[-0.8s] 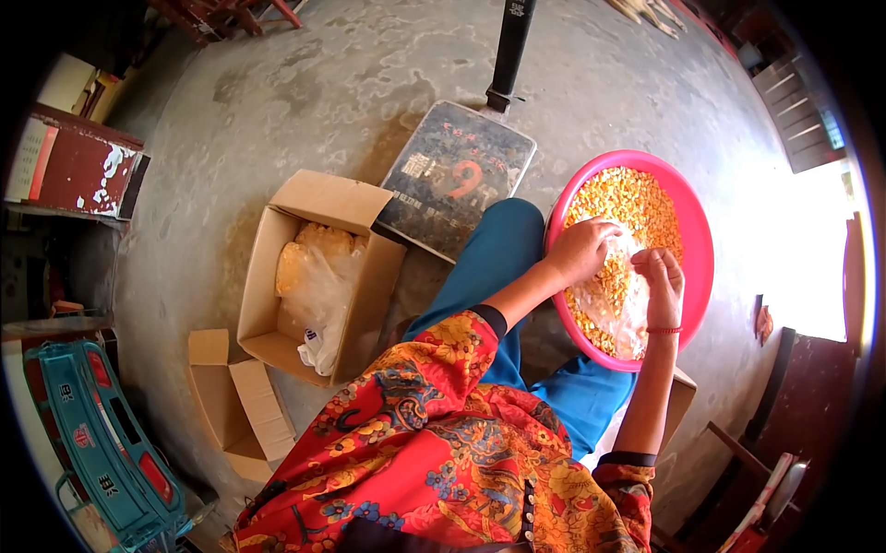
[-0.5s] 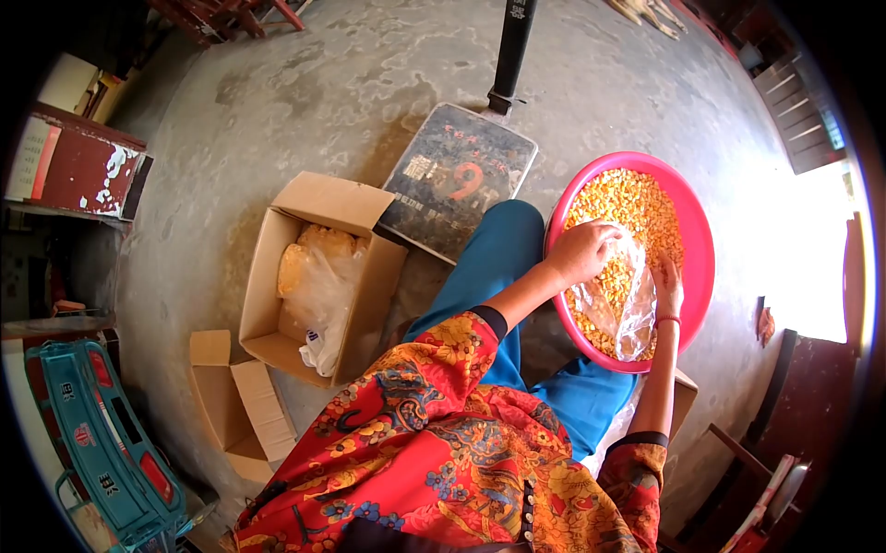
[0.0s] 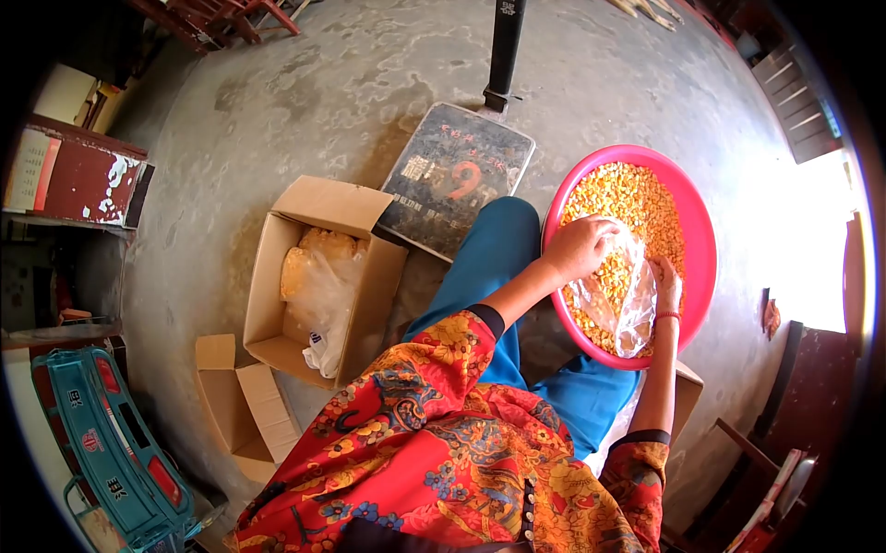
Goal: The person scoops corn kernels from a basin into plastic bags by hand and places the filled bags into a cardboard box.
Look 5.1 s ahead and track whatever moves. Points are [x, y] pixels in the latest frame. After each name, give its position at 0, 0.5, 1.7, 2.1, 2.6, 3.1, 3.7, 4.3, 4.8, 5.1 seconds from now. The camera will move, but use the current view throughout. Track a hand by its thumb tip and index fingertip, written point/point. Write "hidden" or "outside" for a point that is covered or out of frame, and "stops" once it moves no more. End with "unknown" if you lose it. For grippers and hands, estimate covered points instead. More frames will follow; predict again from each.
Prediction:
clear plastic bag: [617, 290] [617, 287] [614, 294] [612, 293] [611, 297] [603, 295] [617, 287] [664, 254] [650, 251] [647, 250]
handful of corn kernels: hidden [674, 270] hidden hidden [675, 273] [645, 258] hidden hidden hidden hidden
left hand: [605, 241]/[615, 232] [606, 241]/[616, 233] [608, 245]/[618, 238] [607, 249]/[614, 244] [609, 253]/[615, 248] [598, 245]/[615, 240] [614, 241]/[621, 235] [647, 196]/[665, 179] [598, 222]/[617, 197] [597, 218]/[615, 193]
right hand: [652, 264]/[653, 259] [686, 247]/[680, 244] [649, 264]/[654, 244] [654, 260]/[654, 253] [683, 253]/[676, 255] [667, 237]/[656, 239] [645, 302]/[648, 300] [709, 266]/[698, 269] [678, 268]/[677, 268] [684, 271]/[691, 265]

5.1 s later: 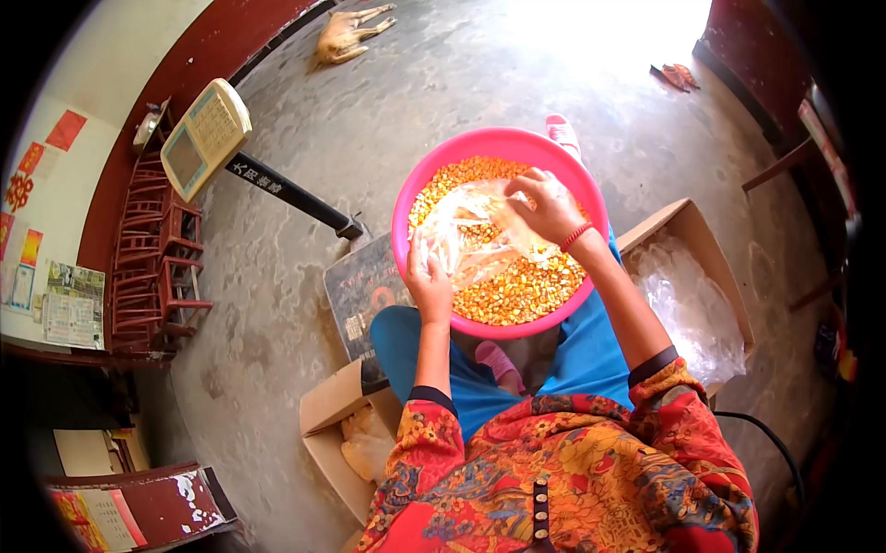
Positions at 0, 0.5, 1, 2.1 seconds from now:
left hand: [429, 258]/[418, 230] [422, 242]/[412, 210] [444, 260]/[416, 232] [435, 265]/[411, 233]
right hand: [512, 205]/[512, 193] [534, 163]/[519, 162] [552, 171]/[545, 165] [546, 178]/[537, 183]

